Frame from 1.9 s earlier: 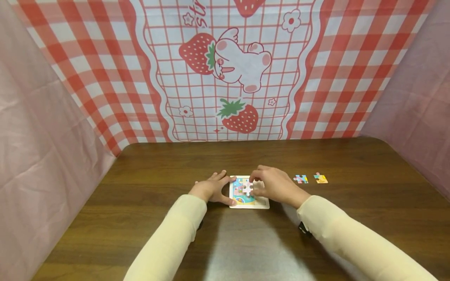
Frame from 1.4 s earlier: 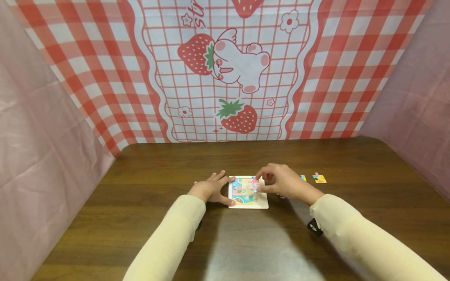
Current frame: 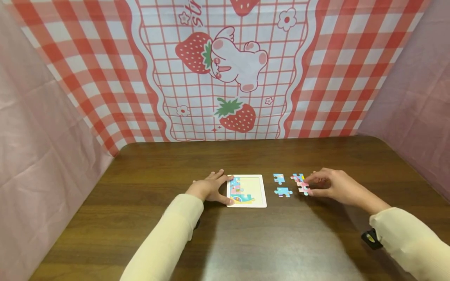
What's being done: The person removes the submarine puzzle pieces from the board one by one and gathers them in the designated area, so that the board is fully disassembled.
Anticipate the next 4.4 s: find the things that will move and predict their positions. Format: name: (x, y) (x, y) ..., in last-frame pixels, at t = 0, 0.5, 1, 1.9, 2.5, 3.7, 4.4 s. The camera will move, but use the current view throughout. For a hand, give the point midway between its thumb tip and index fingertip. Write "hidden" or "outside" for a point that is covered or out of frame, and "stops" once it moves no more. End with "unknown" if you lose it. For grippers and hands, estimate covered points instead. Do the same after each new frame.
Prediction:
right hand: (309, 188) (309, 193) (308, 192) (272, 191) (256, 197) stops

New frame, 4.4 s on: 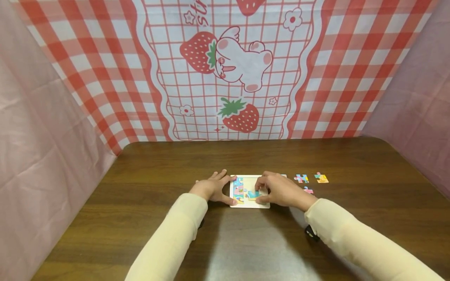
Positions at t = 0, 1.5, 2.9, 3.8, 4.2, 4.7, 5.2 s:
teal edge puzzle piece: (253, 195) (316, 183) (328, 194) stops
right hand: (260, 196) (321, 185) (330, 186) (286, 175) (265, 177) (249, 183) (245, 185)

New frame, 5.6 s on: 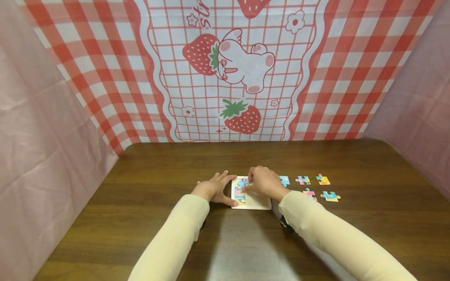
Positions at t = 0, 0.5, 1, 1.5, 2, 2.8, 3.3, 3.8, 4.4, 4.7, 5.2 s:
blue and purple corner puzzle piece: (243, 183) (241, 186) (242, 187) (254, 186) (272, 190) (291, 208) stops
right hand: (250, 186) (248, 186) (250, 187) (260, 187) (278, 190) (297, 209) (297, 212) (290, 196) (268, 190) (258, 190) (247, 192)

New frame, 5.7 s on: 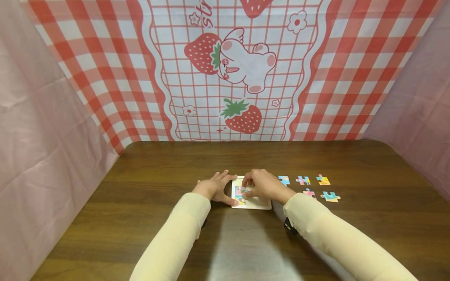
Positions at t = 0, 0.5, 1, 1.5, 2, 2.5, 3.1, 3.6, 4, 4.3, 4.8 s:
pink and blue edge puzzle piece: (241, 190) (240, 189) (241, 186) (243, 186) (243, 186) (247, 186) (259, 185) (275, 186) (291, 191) (301, 196) (314, 206)
right hand: (247, 192) (248, 190) (250, 185) (251, 187) (250, 187) (254, 187) (265, 187) (281, 188) (297, 193) (307, 197) (320, 208)

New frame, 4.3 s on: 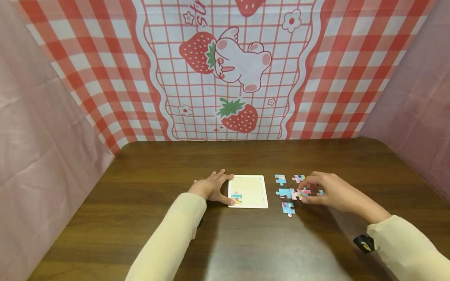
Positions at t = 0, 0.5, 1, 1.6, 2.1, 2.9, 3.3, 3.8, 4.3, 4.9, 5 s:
pink and blue edge puzzle piece: (297, 194) (310, 204) (312, 212) stops
orange and teal corner puzzle piece: (237, 199) (237, 199) (237, 199) (237, 199) (237, 199) (237, 199) (237, 199) (237, 198) (244, 197) stops
right hand: (303, 195) (316, 206) (317, 213) (317, 208) (297, 195) (259, 193) (246, 196) (243, 199) (249, 197) (253, 197) (254, 197)

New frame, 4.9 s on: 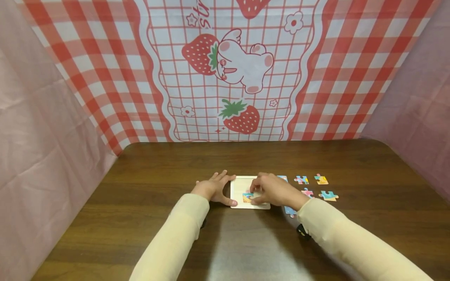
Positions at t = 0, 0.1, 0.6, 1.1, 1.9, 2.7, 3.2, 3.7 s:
orange and teal corner puzzle piece: (248, 197) (249, 198) (258, 195) (282, 192) (322, 200) (335, 212) stops
right hand: (255, 198) (256, 198) (265, 195) (287, 194) (327, 201) (342, 213) (342, 212) (336, 199)

